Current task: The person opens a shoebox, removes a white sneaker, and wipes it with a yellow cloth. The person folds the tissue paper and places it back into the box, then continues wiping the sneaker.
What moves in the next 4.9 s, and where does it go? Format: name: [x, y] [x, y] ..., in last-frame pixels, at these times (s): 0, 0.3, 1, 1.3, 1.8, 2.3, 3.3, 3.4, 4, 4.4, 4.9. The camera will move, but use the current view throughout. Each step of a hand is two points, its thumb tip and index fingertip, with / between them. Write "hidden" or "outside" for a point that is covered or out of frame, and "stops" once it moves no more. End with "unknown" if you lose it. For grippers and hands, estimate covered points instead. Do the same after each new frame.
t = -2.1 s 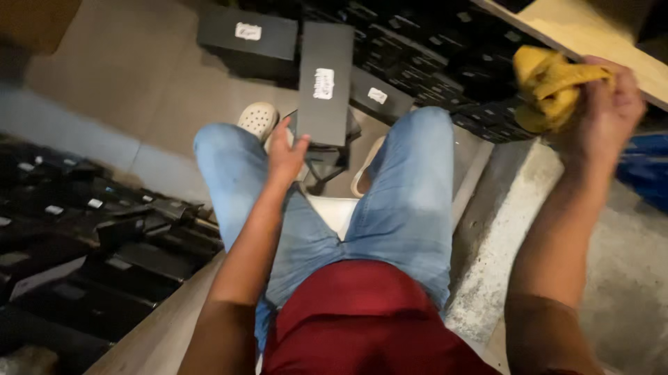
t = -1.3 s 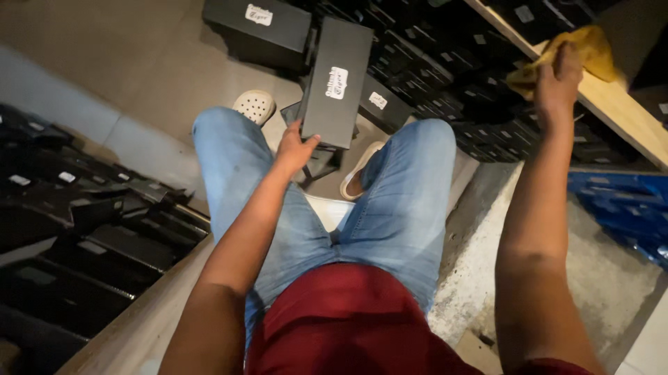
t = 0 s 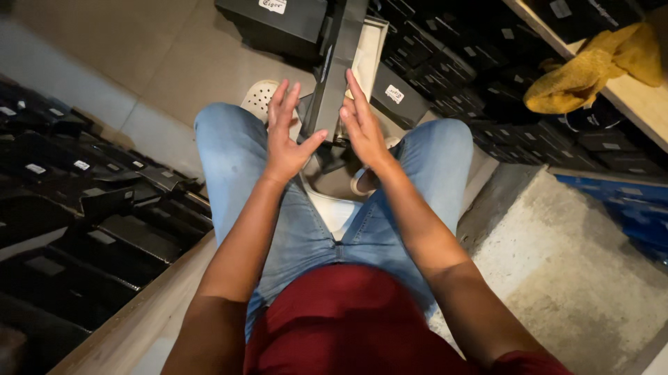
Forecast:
black shoebox with hinged lid: [349, 81] [346, 83] [329, 71] [331, 73] [328, 76] [326, 76] [328, 80] [328, 81] [329, 81] [335, 84] [332, 95]
white sneaker with brown stripes: hidden [355, 78] [355, 78] [355, 78] [355, 78] [355, 78] [353, 81] [358, 79] [389, 64] [397, 72] [431, 66]
white tissue paper: hidden hidden [340, 70] [340, 70] [340, 70] [341, 65] [317, 92] [317, 93] [317, 91] [326, 85] [325, 85]
left hand: [327, 136]/[298, 93] [292, 126]/[286, 88] [264, 109]/[240, 104] [274, 124]/[265, 83] [323, 127]/[333, 118] [345, 127]/[334, 117] [294, 108]/[291, 118] [291, 106]/[290, 115] [268, 108]/[269, 112] [296, 119]/[277, 103] [287, 137]/[277, 112]
right hand: [349, 113]/[356, 76] [361, 105]/[371, 78] [351, 121]/[389, 86] [358, 116]/[371, 96] [355, 127]/[372, 96] [345, 134]/[353, 126] [373, 101]/[374, 95] [378, 99]/[381, 93] [423, 92]/[422, 88] [434, 96]/[432, 91] [470, 99]/[458, 70]

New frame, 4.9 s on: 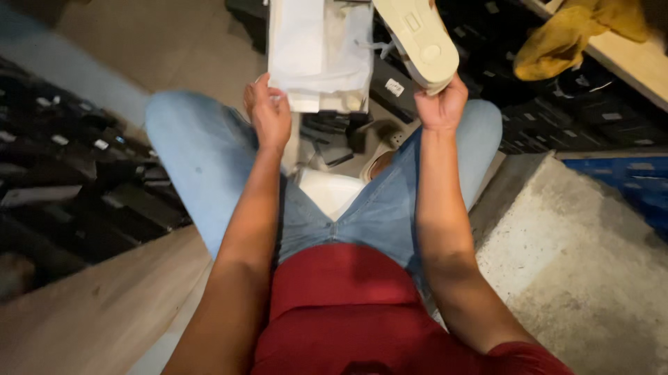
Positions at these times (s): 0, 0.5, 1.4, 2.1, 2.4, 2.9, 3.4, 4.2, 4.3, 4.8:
black shoebox with hinged lid: [319, 54] [319, 39] [314, 36] [315, 40] [315, 29] [316, 47] [316, 47] [318, 39] [318, 38] [309, 41]
white sneaker with brown stripes: [417, 36] [436, 73] [391, 94] [389, 78] [400, 77] [400, 77] [400, 77] [400, 77] [400, 77] hidden
white sneaker with brown stripes: hidden [347, 61] [347, 61] [347, 61] [347, 61] [347, 61] [347, 61] [346, 63] [349, 60] [372, 23]
white tissue paper: [319, 60] [335, 53] [331, 52] [326, 52] [333, 52] [326, 63] [343, 60] [354, 33] [362, 29] [365, 56]
left hand: [280, 98]/[269, 71] [330, 71]/[335, 51] [358, 99]/[356, 63] [359, 85]/[357, 60] [342, 76]/[345, 57] [337, 103]/[340, 97] [352, 127]/[352, 124] [347, 125]/[344, 126] [345, 122]/[342, 123] [337, 116]/[336, 115]
right hand: [450, 53]/[438, 29] [461, 77]/[457, 73] [375, 88]/[396, 87] [381, 56]/[382, 42] [366, 85]/[357, 49] [357, 113]/[345, 65] [355, 94]/[342, 84] [355, 87]/[347, 60] [356, 74]/[356, 45] [399, 48]/[416, 20]

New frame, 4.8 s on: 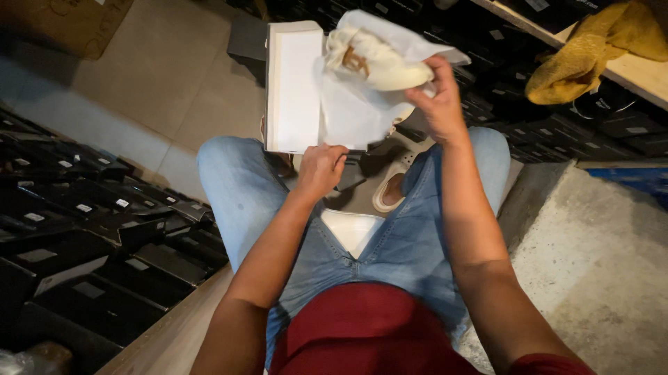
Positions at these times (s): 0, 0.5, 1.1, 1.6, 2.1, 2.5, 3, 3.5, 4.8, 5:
black shoebox with hinged lid: [313, 92] [320, 95] [319, 89] [324, 88] [335, 83] [328, 85] [342, 77] [344, 97] [325, 101] [320, 98]
white sneaker with brown stripes: [374, 60] [419, 44] [415, 47] [417, 48] [406, 60] [400, 58] [392, 61] [395, 56] [434, 46] [458, 42]
white tissue paper: [371, 96] [397, 93] [398, 97] [398, 97] [395, 102] [401, 99] [404, 97] [397, 100] [409, 95] [413, 86]
left hand: [347, 160]/[346, 159] [352, 161]/[361, 158] [349, 176]/[356, 169] [345, 157]/[359, 142] [333, 148]/[342, 140] [357, 126]/[354, 128] [352, 112]/[353, 110] [318, 132]/[327, 122] [341, 168]/[354, 145] [341, 169]/[354, 144]
right hand: [405, 96]/[421, 68] [448, 84]/[474, 60] [444, 82]/[467, 57] [449, 80]/[473, 55] [432, 86]/[452, 63] [423, 83]/[443, 56] [422, 88]/[441, 62] [419, 85]/[441, 58] [466, 79]/[501, 53] [492, 78]/[530, 47]

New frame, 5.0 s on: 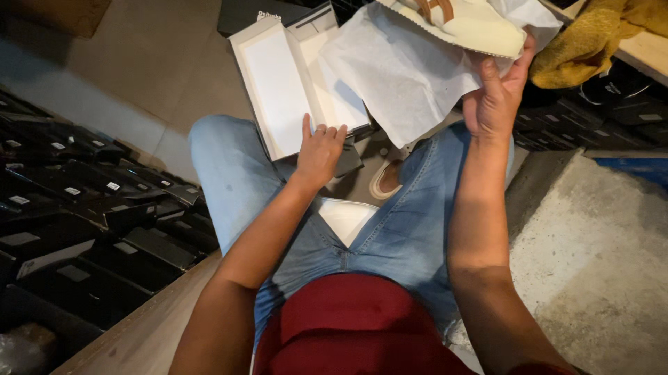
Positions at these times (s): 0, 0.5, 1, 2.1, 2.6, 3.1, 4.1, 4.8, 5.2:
black shoebox with hinged lid: [299, 81] [302, 111] [323, 92] stops
white sneaker with brown stripes: [459, 19] [357, 42] [295, 74] [305, 119] [399, 71] [406, 106] [378, 66] [396, 62] [396, 63]
white tissue paper: [405, 69] [355, 83] [302, 27] [324, 65] [262, 51] [206, 25] [229, 21] [228, 30] [226, 20]
left hand: [332, 156]/[346, 129] [357, 153]/[358, 134] [240, 76]/[237, 57] [229, 98]/[282, 68] [196, 69]/[204, 57] [157, 71]/[166, 59] [185, 52]/[199, 35] [188, 64]/[196, 50] [184, 62]/[195, 44]
right hand: [488, 60]/[534, 25] [407, 87]/[431, 57] [366, 107]/[373, 77] [336, 130]/[327, 121] [405, 93]/[410, 87] [410, 93]/[421, 88] [367, 71]/[380, 65] [385, 94]/[384, 53] [373, 60]/[380, 59]

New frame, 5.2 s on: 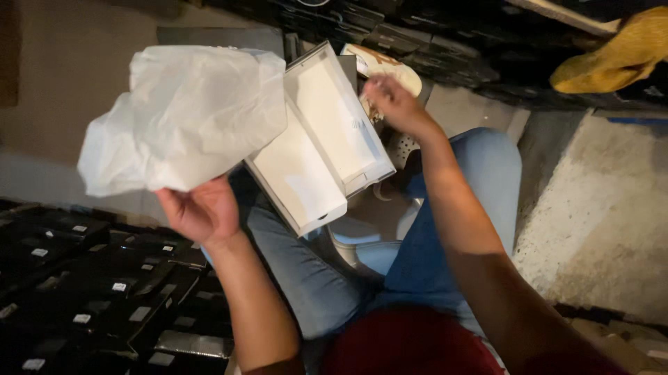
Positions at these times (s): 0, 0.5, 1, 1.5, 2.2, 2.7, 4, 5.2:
black shoebox with hinged lid: [315, 140] [300, 146] outside stops
white tissue paper: [186, 117] [127, 172] [338, 374] [348, 236] [405, 248] [442, 346] [482, 345] [433, 256]
left hand: [157, 193]/[158, 154] [131, 231]/[128, 211] outside [215, 331]/[216, 316] [335, 265]/[334, 255] [447, 343]/[435, 325] [455, 329]/[441, 322] [365, 309]/[346, 292]
right hand: [367, 99]/[371, 87] [342, 142]/[359, 111] [426, 184]/[438, 121] [454, 234]/[419, 148] [549, 173]/[565, 161] [446, 312]/[456, 304] [496, 303]/[493, 284] [580, 163]/[582, 161]

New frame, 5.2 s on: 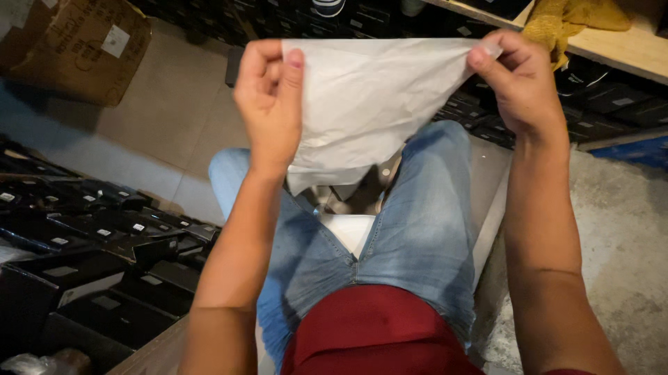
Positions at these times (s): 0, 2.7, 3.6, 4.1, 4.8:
white tissue paper: [367, 102] [479, 184] [458, 175] [417, 178] [407, 188]
left hand: [304, 64]/[296, 59] [300, 127]/[296, 118] [356, 187]/[358, 179] [335, 192]/[337, 196] [338, 196]/[342, 200]
right hand: [472, 60]/[478, 65] outside [590, 149]/[602, 146] [411, 199]/[422, 172] [505, 197]/[484, 187]

